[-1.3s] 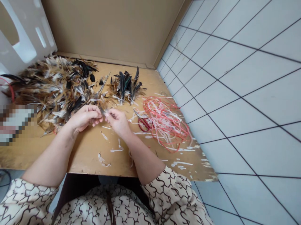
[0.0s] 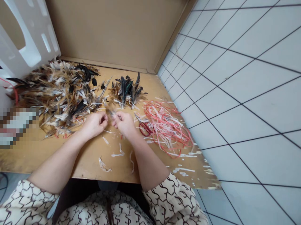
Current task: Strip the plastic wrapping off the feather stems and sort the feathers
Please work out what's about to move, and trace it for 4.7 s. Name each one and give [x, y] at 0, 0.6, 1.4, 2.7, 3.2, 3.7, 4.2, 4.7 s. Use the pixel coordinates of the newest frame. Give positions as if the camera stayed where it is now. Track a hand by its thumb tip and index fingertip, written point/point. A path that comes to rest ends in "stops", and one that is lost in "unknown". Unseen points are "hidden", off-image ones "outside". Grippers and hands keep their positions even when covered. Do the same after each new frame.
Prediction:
brown feather bunch: [111, 110] [107, 113] [123, 103] [106, 112] [121, 101] [122, 102] [122, 103] [116, 107]
left hand: [106, 121]/[106, 122] [105, 119]/[105, 120] [106, 116]/[104, 118] [106, 118]/[105, 120] [98, 111]/[99, 113] [102, 102]/[103, 104] [112, 109]/[110, 109] [116, 115]/[114, 115]
right hand: [112, 115]/[113, 121] [110, 119]/[110, 124] [119, 106]/[121, 113] [110, 118]/[111, 124] [118, 108]/[118, 114] unknown

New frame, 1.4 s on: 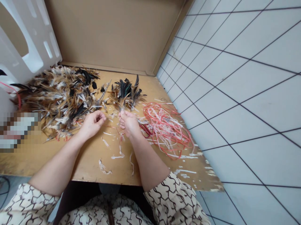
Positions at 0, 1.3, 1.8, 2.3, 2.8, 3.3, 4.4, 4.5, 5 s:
brown feather bunch: [122, 105] [105, 114] [120, 104] [121, 105] [121, 106] [115, 109] [120, 112] stops
left hand: [105, 118]/[104, 120] [105, 120]/[104, 123] [98, 114]/[99, 116] [102, 104]/[103, 107] [111, 111]/[110, 112] [115, 117]/[113, 117] [113, 119]/[113, 117] [114, 119]/[114, 117] [116, 119]/[113, 120]
right hand: [118, 108]/[120, 115] [110, 120]/[110, 126] [118, 110]/[117, 116] unknown

